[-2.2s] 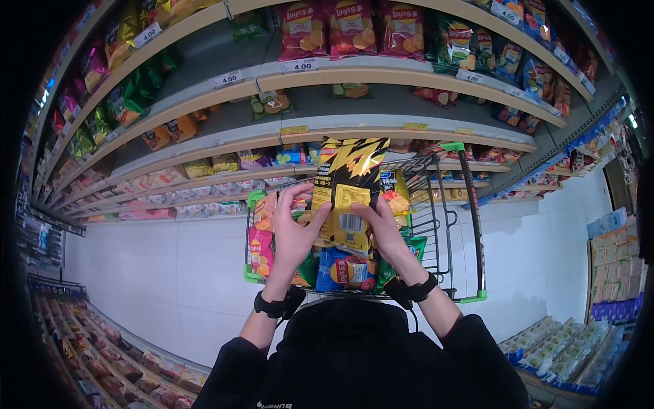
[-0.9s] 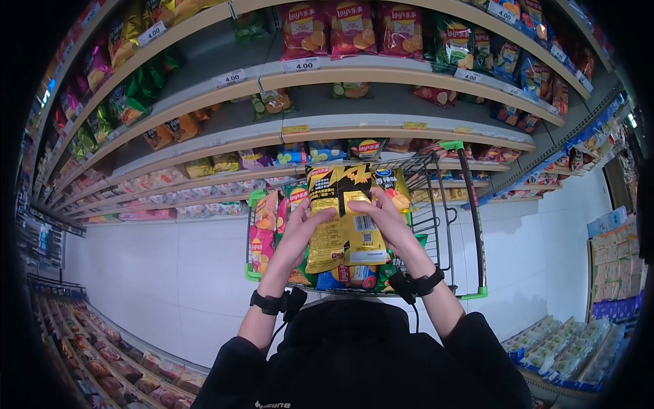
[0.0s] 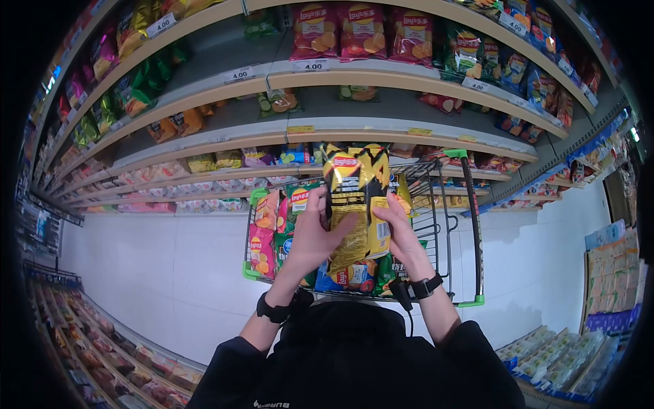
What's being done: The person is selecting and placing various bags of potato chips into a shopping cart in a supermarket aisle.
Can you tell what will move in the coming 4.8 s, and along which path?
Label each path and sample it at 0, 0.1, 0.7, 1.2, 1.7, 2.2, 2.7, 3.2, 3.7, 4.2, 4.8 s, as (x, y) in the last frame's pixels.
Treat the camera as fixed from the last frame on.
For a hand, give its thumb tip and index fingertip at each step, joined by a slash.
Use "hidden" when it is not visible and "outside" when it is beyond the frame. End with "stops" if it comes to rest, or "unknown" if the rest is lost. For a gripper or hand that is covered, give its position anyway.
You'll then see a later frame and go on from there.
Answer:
black and yellow chip bag: (356, 202) (351, 200) (319, 190) (347, 218) (346, 275) (351, 277) (350, 278) (347, 280) (344, 283) (343, 282) (357, 278)
left hand: (352, 218)/(339, 192) (341, 212)/(336, 191) (315, 202)/(303, 188) (332, 216)/(311, 193) (336, 270)/(331, 260) (326, 257)/(324, 252) (323, 255)/(321, 254) (328, 265)/(323, 261) (320, 293)/(313, 288) (319, 286)/(312, 283) (349, 266)/(343, 249)
right hand: (373, 208)/(368, 191) (370, 207)/(370, 185) (352, 223)/(360, 188) (352, 237)/(360, 215) (363, 282)/(354, 260) (388, 265)/(389, 260) (393, 266)/(392, 263) (342, 261)/(345, 258) (321, 259)/(325, 256) (323, 254)/(326, 249) (392, 274)/(390, 263)

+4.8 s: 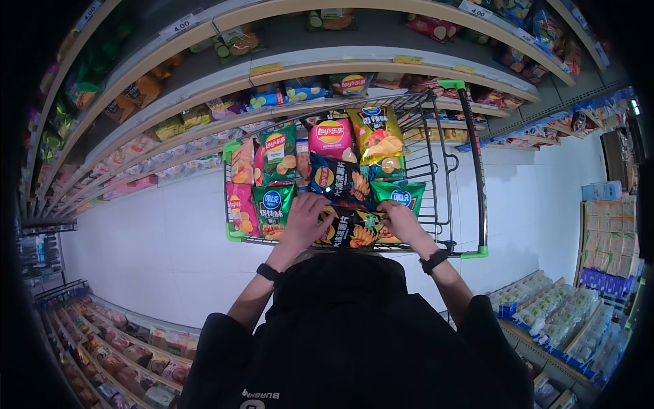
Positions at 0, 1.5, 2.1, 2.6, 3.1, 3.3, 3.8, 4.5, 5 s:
left hand: (335, 219)/(327, 201) (329, 216)/(325, 208) (334, 245)/(341, 219) (332, 246)/(336, 216) (329, 240)/(335, 216) (330, 239)/(337, 215) (258, 217)/(243, 207) (248, 234)/(264, 243) (250, 234)/(262, 252)
right hand: (386, 222)/(382, 210) (361, 220)/(365, 214) (358, 237)/(349, 221) (353, 243)/(345, 217) (352, 233)/(348, 206) (351, 233)/(348, 207) (431, 177)/(444, 156) (473, 175)/(479, 177) (473, 175)/(481, 179)

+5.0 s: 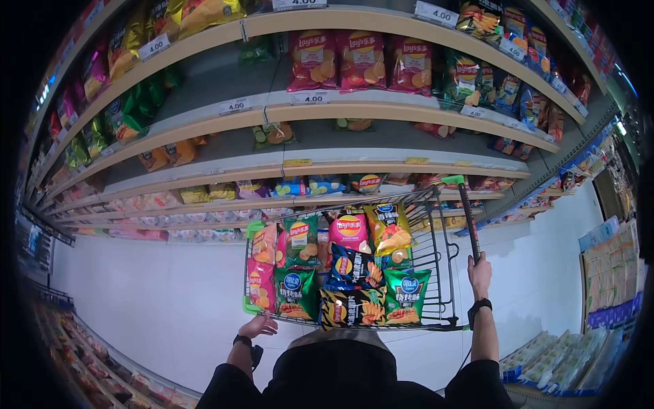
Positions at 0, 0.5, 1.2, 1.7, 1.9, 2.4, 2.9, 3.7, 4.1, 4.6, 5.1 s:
shopping cart with green corners: (360, 263) (365, 261) (370, 265) (386, 270) (394, 269) (415, 266) (430, 262) (446, 257) (451, 255) stops
left hand: (267, 309)/(275, 327) (275, 312)/(272, 329) (283, 316)/(287, 330) (298, 321)/(303, 337) (309, 324)/(313, 340) (344, 330)/(340, 347) (361, 327)/(355, 343) (386, 318)/(388, 332) (399, 315)/(398, 331) (407, 315)/(402, 332) (399, 313)/(400, 326)
right hand: (472, 257)/(479, 260) (474, 262)/(481, 260) (475, 270)/(479, 265) (487, 277)/(492, 274) (493, 276)/(498, 273) (506, 267)/(511, 263) (518, 262)/(520, 257) (530, 254)/(531, 249) (532, 252)/(535, 247) (536, 236)/(542, 221) (561, 77)/(567, 70)

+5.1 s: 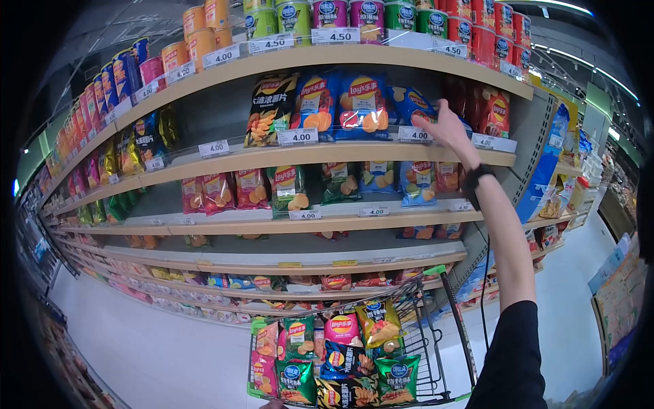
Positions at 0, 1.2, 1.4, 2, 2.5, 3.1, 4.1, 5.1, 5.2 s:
blue Lay's chip bag: (415, 106) (387, 94) (356, 138) (301, 310) (283, 340) (278, 350) (267, 348) (258, 347) (259, 346)
left hand: (287, 396)/(292, 408) (309, 345)/(301, 342) (334, 280)/(330, 261) (298, 319)/(303, 306) (290, 363)/(280, 340) (274, 359)/(272, 342) (268, 371)/(261, 349) (269, 361)/(256, 342) (269, 359)/(258, 344)
right hand: (417, 120)/(440, 102) (407, 123)/(417, 86) (383, 179)/(392, 128) (321, 332)/(330, 303) (300, 364)/(304, 342) (294, 369)/(301, 343) (279, 375)/(285, 342) (288, 366)/(297, 340) (281, 374)/(290, 343)

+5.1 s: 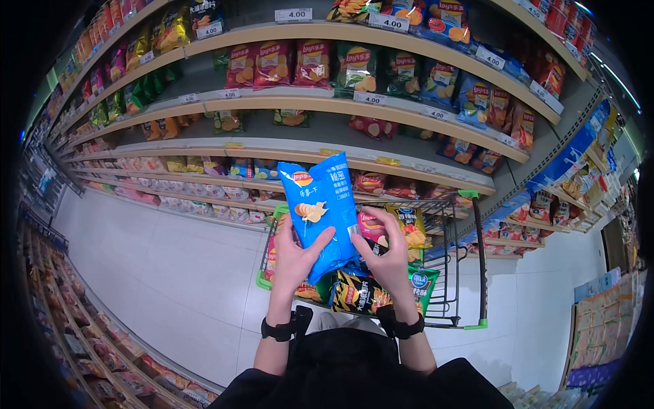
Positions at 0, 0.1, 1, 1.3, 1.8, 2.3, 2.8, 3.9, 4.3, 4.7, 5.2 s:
blue Lay's chip bag: (321, 214) (322, 212) (348, 230) (347, 233) (353, 221) (358, 225) (323, 256) (307, 258) (311, 259) (314, 260) (316, 259)
left hand: (333, 230)/(315, 211) (331, 229)/(316, 212) (333, 230)/(329, 216) (322, 222)/(329, 218) (342, 247)/(330, 218) (349, 247)/(337, 217) (319, 262)/(309, 254) (292, 261)/(284, 257) (295, 255)/(290, 256) (290, 242)/(291, 246) (291, 239)/(289, 243)
right hand: (352, 240)/(366, 209) (343, 249)/(359, 212) (375, 230)/(384, 203) (373, 235)/(364, 220) (357, 254)/(373, 215) (362, 256)/(373, 222) (345, 289)/(351, 270) (327, 257)/(340, 239) (337, 253)/(348, 243) (344, 248)/(346, 250) (347, 252)/(350, 253)

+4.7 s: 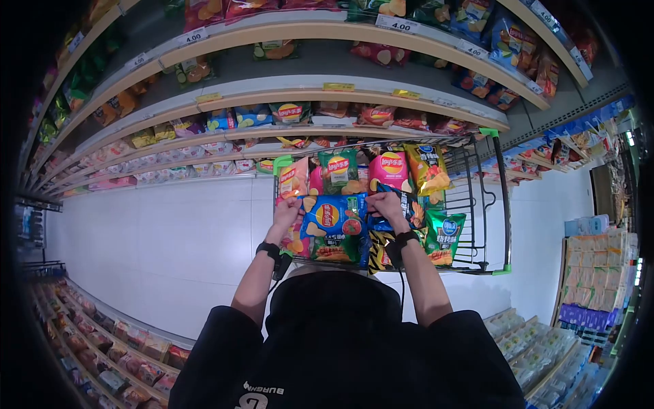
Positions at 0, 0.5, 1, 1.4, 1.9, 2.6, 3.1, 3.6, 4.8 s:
blue Lay's chip bag: (333, 216) (335, 213) (334, 214) (336, 212) (335, 215) (346, 192) (342, 200) stops
left hand: (301, 199)/(302, 203) (300, 195)/(298, 199) (303, 217)/(302, 218) (302, 215)/(301, 215) (304, 229)/(302, 231) (314, 206)/(314, 208) (305, 214)/(305, 214) (308, 193)/(308, 200) (338, 203)/(332, 181)
right hand: (366, 198)/(367, 200) (369, 202)/(371, 201) (367, 210)/(368, 210) (370, 208)/(372, 209) (368, 217)/(369, 215) (376, 196)/(378, 194) (373, 206)/(376, 204) (379, 192)/(383, 190) (359, 206)/(360, 183)

